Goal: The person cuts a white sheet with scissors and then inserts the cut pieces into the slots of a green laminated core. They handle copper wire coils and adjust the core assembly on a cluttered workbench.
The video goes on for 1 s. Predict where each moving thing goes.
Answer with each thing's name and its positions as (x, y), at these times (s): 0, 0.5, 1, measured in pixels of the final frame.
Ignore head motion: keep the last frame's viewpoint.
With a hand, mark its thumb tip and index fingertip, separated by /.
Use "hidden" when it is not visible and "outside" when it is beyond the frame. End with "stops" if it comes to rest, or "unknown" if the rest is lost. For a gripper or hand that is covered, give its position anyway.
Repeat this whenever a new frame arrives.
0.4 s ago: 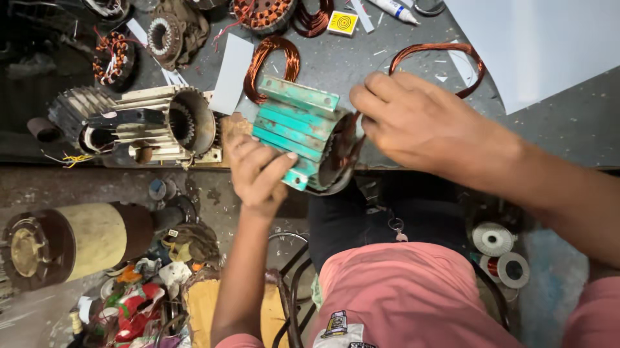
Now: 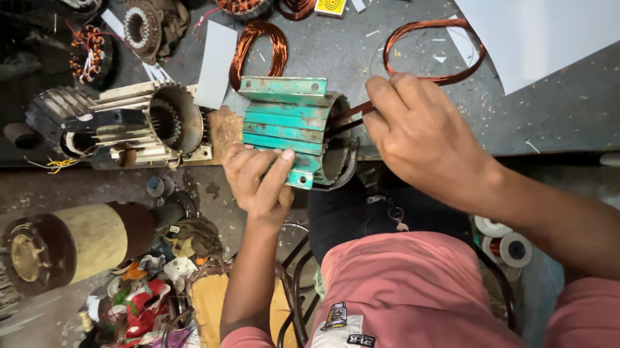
left hand: (287, 165)/(290, 153) (292, 180)/(271, 162) (278, 148)/(278, 141)
right hand: (382, 134)/(380, 116) (379, 142)/(381, 135) (357, 142)/(356, 133)

